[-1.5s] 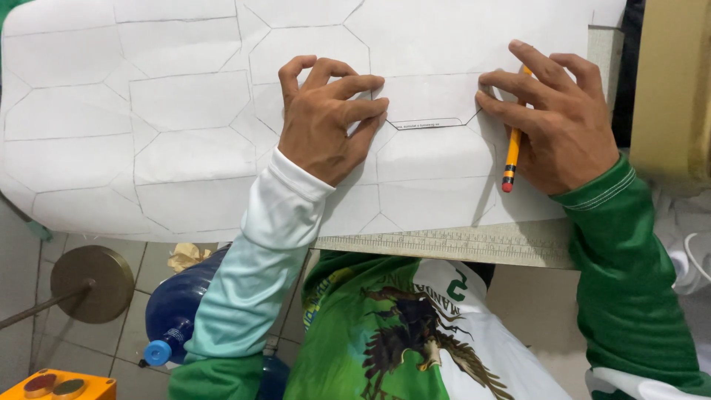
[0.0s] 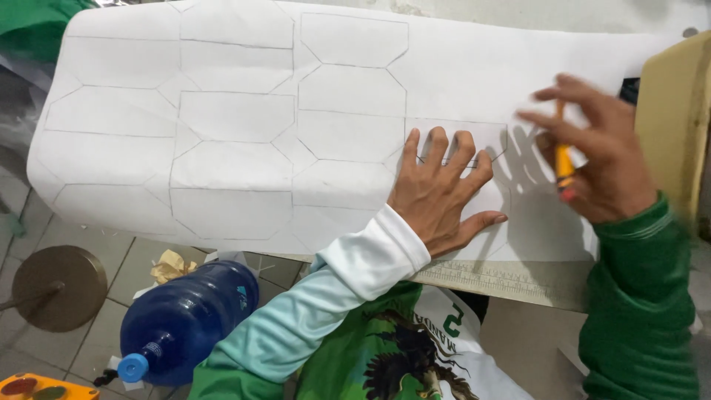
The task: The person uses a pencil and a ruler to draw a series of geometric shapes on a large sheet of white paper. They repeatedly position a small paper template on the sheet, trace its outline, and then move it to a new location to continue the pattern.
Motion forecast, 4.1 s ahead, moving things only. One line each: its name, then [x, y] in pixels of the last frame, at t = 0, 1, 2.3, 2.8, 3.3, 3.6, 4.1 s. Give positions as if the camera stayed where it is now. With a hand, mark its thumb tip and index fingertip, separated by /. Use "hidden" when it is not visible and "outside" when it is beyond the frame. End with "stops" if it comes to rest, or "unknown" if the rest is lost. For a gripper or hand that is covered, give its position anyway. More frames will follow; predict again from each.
yellow pencil: [562, 150] [507, 69] [559, 121] [515, 143] [506, 245] [461, 210] [500, 235]
small paper template: [455, 142] [454, 141] [460, 145] [462, 148] [473, 150] stops
left hand: [505, 219]/[480, 157] [506, 216]/[481, 163] [501, 203]/[484, 156] [440, 146]/[445, 147] [440, 124]/[434, 128] [437, 134]/[441, 129] [445, 126]/[444, 128]
right hand: [544, 141]/[524, 114] [479, 62]/[474, 73] [533, 110]/[532, 102] [491, 142]/[500, 133] [480, 228]/[485, 212] [434, 192]/[437, 185] [467, 218]/[467, 200]

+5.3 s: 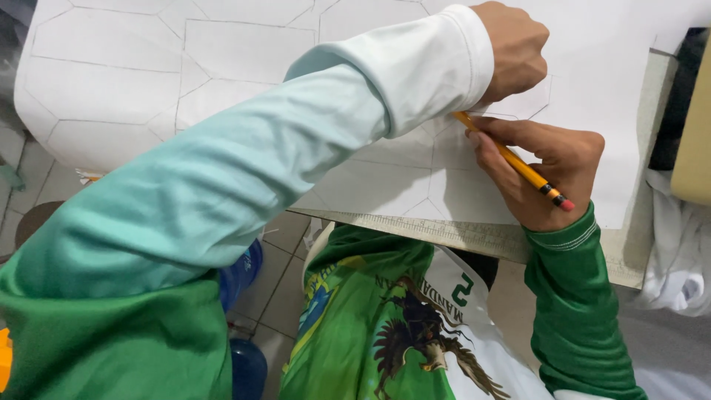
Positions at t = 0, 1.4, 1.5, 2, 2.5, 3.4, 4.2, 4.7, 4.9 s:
yellow pencil: [511, 158] [572, 43] [567, 37] [576, 47] [623, 13] [562, 23] [607, 30] stops
small paper template: [511, 101] [521, 33] [529, 31] [543, 42] [577, 13] [506, 34] [513, 29] [512, 34] [509, 35]
left hand: [480, 79]/[483, 80] [411, 49]/[415, 18] [410, 50]/[416, 17] [410, 56]/[418, 18] [414, 65]/[416, 19] [473, 30]/outside [467, 36]/[471, 19] [463, 44]/[463, 24] [461, 41]/[464, 23]
right hand: [480, 135]/[477, 124] [529, 63]/[551, 29] [545, 54]/[534, 25] [560, 64]/[551, 28] [569, 26]/outside [511, 45]/[542, 5] [558, 43]/[581, 9] [550, 53]/[578, 13] [549, 55]/[577, 13]

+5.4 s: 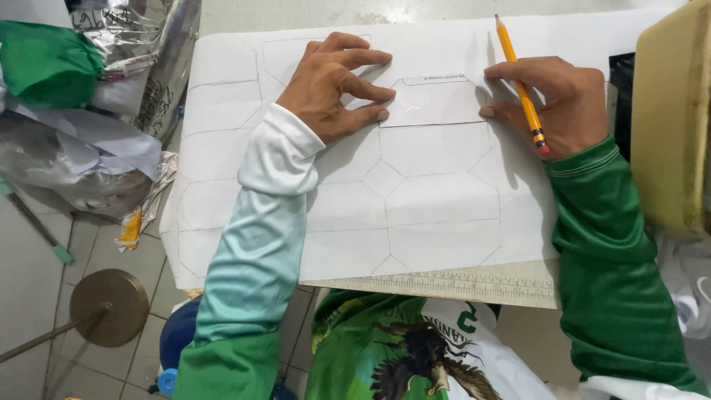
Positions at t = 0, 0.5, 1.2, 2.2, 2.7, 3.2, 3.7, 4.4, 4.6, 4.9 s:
yellow pencil: [521, 84] [522, 85] [522, 86] [521, 86] [520, 86] [521, 87] [569, 139] [539, 156] [591, 197] [571, 149]
left hand: [390, 113]/[392, 100] [388, 116]/[392, 102] [388, 117]/[392, 102] [391, 113]/[422, 109] [445, 126]/[450, 115] [470, 157]/[472, 111] [475, 157]/[469, 115] [481, 157]/[468, 116] stops
right hand: [481, 110]/[493, 72] [479, 112]/[493, 73] [480, 111]/[494, 72] [478, 110]/[493, 73] [479, 111]/[493, 74] [482, 111]/[493, 74] [548, 117]/[540, 87] [525, 144]/[516, 124] [552, 169]/[542, 151] [547, 136]/[547, 113]

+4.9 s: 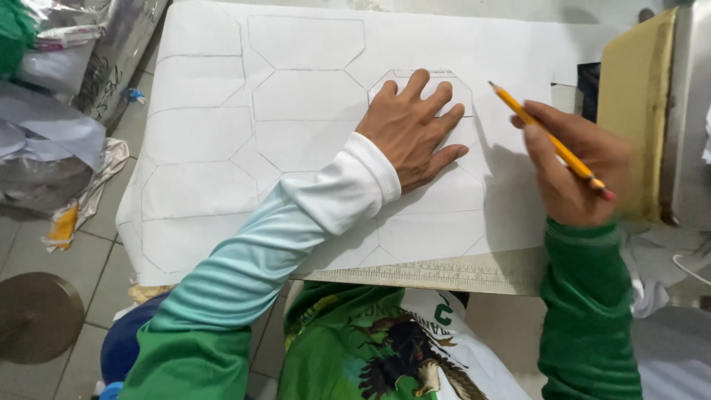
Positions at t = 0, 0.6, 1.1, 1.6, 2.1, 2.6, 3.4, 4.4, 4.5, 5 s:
yellow pencil: [551, 140] [532, 98] [589, 124] [525, 36] [478, 36] [482, 41] [486, 27] [563, 5] outside outside
left hand: [467, 151]/[451, 109] [466, 146]/[451, 110] [464, 145]/[449, 111] [467, 165]/[454, 112] [465, 158]/[451, 113] [462, 157]/[451, 110] [461, 163]/[453, 112] [459, 165]/[453, 102] [461, 165]/[452, 103] [457, 164]/[444, 130]
right hand: [531, 127]/[530, 106] [505, 87]/[498, 75] [539, 109]/[534, 99] [487, 32]/[486, 17] [445, 31]/[444, 37] [443, 45]/[446, 43] [443, 26]/[448, 38] [503, 1]/[519, 4] [473, 1]/outside [396, 11]/[411, 24]

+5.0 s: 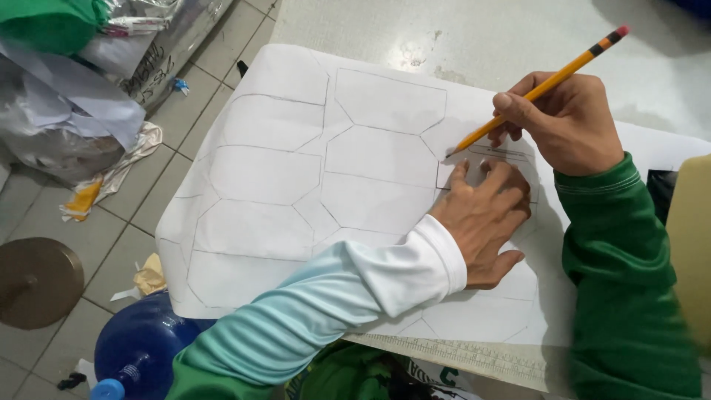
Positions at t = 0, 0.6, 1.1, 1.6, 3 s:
yellow pencil: [537, 92] [532, 103] [533, 104] [630, 94] [597, 177]
left hand: [519, 254]/[509, 213] [521, 255]/[507, 213] [519, 256]/[507, 213] [519, 256]/[514, 204] [512, 228]/[518, 199]
right hand: [495, 99]/[504, 113] [490, 105]/[497, 119] [490, 107]/[499, 121] [627, 62]/[634, 72] [560, 168]/[564, 163]

